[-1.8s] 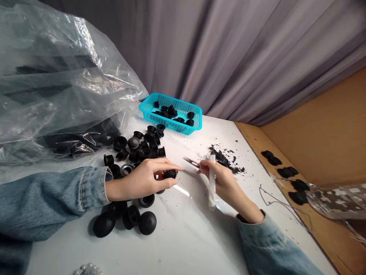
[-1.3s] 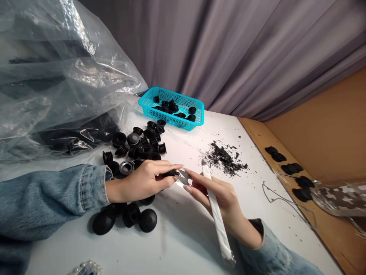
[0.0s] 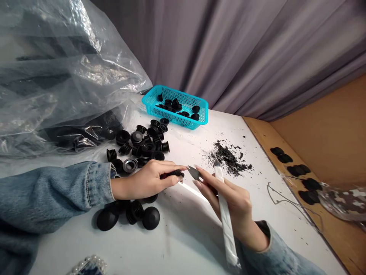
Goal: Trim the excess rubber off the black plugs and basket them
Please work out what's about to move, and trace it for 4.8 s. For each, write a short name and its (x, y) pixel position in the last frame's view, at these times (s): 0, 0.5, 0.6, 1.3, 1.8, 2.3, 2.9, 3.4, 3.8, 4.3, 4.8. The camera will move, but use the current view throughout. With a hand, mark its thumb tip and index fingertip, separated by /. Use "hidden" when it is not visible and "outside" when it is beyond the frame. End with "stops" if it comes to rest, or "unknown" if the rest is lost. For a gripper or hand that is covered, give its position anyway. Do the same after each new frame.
black ribbed rubber plug: (176, 175) (179, 176) (180, 180) (185, 182) (182, 182) (183, 183) (182, 181) (184, 178) (183, 177) (180, 180) (179, 182)
pink thread snips: (196, 175) (207, 173) (203, 175) (207, 172) (203, 173) (202, 174) (203, 173) (206, 171) (205, 171) (194, 178) (193, 181)
white-wrapped trimming knife: (225, 214) (235, 198) (231, 199) (233, 191) (228, 189) (230, 195) (228, 190) (230, 190) (230, 191) (220, 207) (221, 208)
left hand: (180, 177)/(192, 172) (186, 188)/(191, 171) (186, 192)/(191, 174) (183, 187)/(186, 176) (180, 185)/(181, 178) (181, 189)/(185, 177) (179, 182)/(180, 179) (184, 186)/(186, 174) (185, 184)/(186, 175) (183, 179)/(178, 180) (181, 179)/(175, 184)
right hand: (199, 183)/(195, 167) (194, 177)/(190, 172) (189, 179)/(190, 182) (194, 178)/(201, 188) (190, 178)/(201, 188) (190, 181)/(195, 188) (190, 179)/(198, 188) (193, 177)/(199, 185) (192, 177)/(197, 187) (192, 188)/(196, 180) (194, 188)/(192, 179)

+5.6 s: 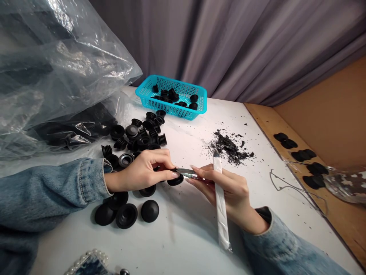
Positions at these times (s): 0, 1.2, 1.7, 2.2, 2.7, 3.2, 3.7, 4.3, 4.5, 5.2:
black ribbed rubber plug: (174, 177) (176, 172) (182, 172) (183, 173) (183, 173) (179, 176) (180, 174) (180, 170) (178, 169) (176, 170)
pink thread snips: (191, 174) (198, 157) (206, 164) (207, 162) (205, 164) (200, 168) (195, 162) (193, 161) (193, 166) (187, 159)
white-wrapped trimming knife: (221, 200) (222, 182) (231, 182) (232, 180) (231, 183) (229, 187) (226, 186) (205, 172) (215, 171) (216, 175)
left hand: (177, 174)/(170, 180) (180, 174)/(178, 169) (181, 181)/(185, 166) (181, 178)/(184, 170) (180, 181)/(184, 167) (174, 176)/(178, 171) (177, 176)/(180, 168) (179, 177)/(181, 165) (177, 177)/(179, 165) (176, 177)/(179, 167)
right hand: (192, 180)/(191, 174) (195, 162)/(200, 164) (191, 169)/(197, 178) (191, 168)/(200, 177) (190, 172)/(199, 180) (187, 177)/(196, 185) (190, 166)/(194, 167) (191, 163)/(193, 162) (199, 156)/(203, 155) unknown

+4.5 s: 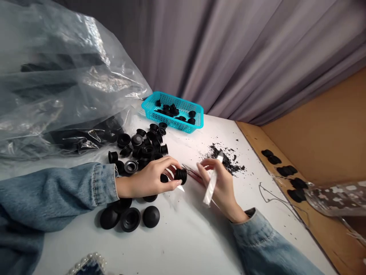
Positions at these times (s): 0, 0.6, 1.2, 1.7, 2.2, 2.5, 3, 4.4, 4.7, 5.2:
pink thread snips: (194, 174) (190, 167) stops
white-wrapped trimming knife: (213, 180) (214, 183) (216, 187) (221, 182) (215, 196) (208, 196) (208, 195) (230, 184) (233, 193) (228, 203)
left hand: (180, 183)/(182, 172) (179, 183)/(182, 174) (179, 184)/(182, 172) (180, 181)/(184, 173) (180, 179)/(182, 166) (179, 180)/(184, 167) (178, 181)/(184, 170) (177, 178)/(175, 180) (176, 178)/(174, 182) (175, 177)/(171, 182)

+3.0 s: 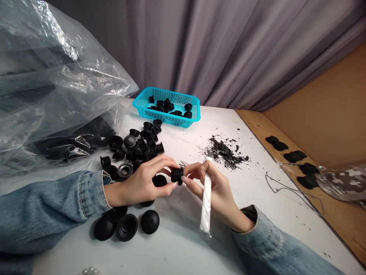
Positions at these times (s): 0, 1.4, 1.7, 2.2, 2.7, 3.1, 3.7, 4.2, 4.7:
black ribbed rubber plug: (177, 176) (174, 184) (174, 184) (174, 184) (173, 181) (175, 179) (178, 173) (177, 180) (178, 182)
white-wrapped trimming knife: (206, 197) (230, 183) (234, 194) (229, 205) (208, 229) (230, 180) (221, 172) (231, 178) (223, 175)
left hand: (174, 183)/(180, 170) (172, 180)/(171, 183) (172, 180)/(170, 184) (171, 179)/(167, 185) (171, 176)/(169, 182) (175, 179)/(174, 179) (177, 179)/(180, 170) (182, 194)/(177, 180) (184, 196)/(176, 186)
right hand: (184, 179)/(204, 181) (189, 175)/(187, 175) (189, 182)/(192, 192) (185, 185)/(185, 193) (184, 188)/(173, 192) (189, 170)/(193, 179) (194, 172)/(196, 177) (190, 179)/(194, 187) (193, 181)/(198, 186)

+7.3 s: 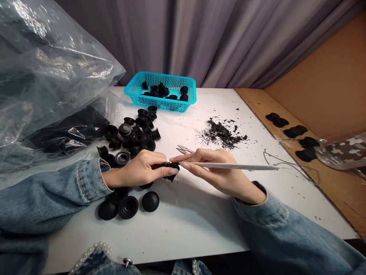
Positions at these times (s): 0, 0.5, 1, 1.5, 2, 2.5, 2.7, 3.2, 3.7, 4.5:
black ribbed rubber plug: (171, 170) (171, 169) (172, 173) (172, 172) (172, 173) (171, 171) (172, 169) (171, 164) (169, 161) (167, 154)
white-wrapped trimming knife: (228, 166) (228, 169) (220, 173) (224, 165) (228, 171) (220, 166) (224, 149) (214, 149) (207, 151) (221, 141)
left hand: (176, 172)/(167, 177) (177, 170)/(163, 178) (177, 172)/(167, 179) (177, 175)/(166, 179) (177, 174)/(165, 179) (178, 175)/(165, 179) (177, 173)/(165, 177) (176, 171)/(167, 171) (171, 168)/(168, 167) (167, 165)/(172, 151)
right hand: (184, 166)/(193, 175) (183, 166)/(181, 171) (182, 163)/(181, 171) (182, 168)/(192, 176) (182, 169)/(181, 174) (185, 155)/(182, 160) (186, 152)/(190, 161) (187, 157)/(194, 162) (186, 155)/(191, 160) (198, 135)/(212, 151)

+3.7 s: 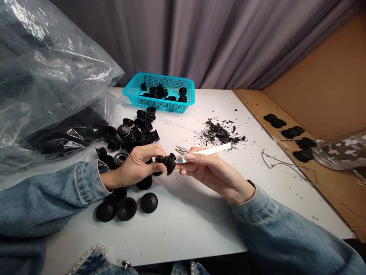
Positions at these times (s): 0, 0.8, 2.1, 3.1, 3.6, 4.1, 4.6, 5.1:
black ribbed rubber plug: (167, 163) (165, 156) (166, 156) (165, 157) (167, 158) (168, 159) (164, 152) (165, 156)
white-wrapped trimming knife: (205, 153) (219, 142) (222, 159) (215, 202) (215, 200) (206, 191) (207, 200) (205, 196)
left hand: (169, 170)/(166, 168) (165, 167)/(171, 152) (159, 150)/(167, 171) (163, 147)/(166, 172) (166, 150)/(164, 172) (169, 155)/(164, 173) (160, 139)/(164, 171) (163, 142)/(163, 176)
right hand: (184, 156)/(189, 161) (196, 137)/(210, 153) (187, 158)/(194, 164) (197, 170)/(202, 147) (204, 166)/(202, 146) (194, 167)/(183, 148) (192, 174)/(190, 154) (180, 171)/(180, 152)

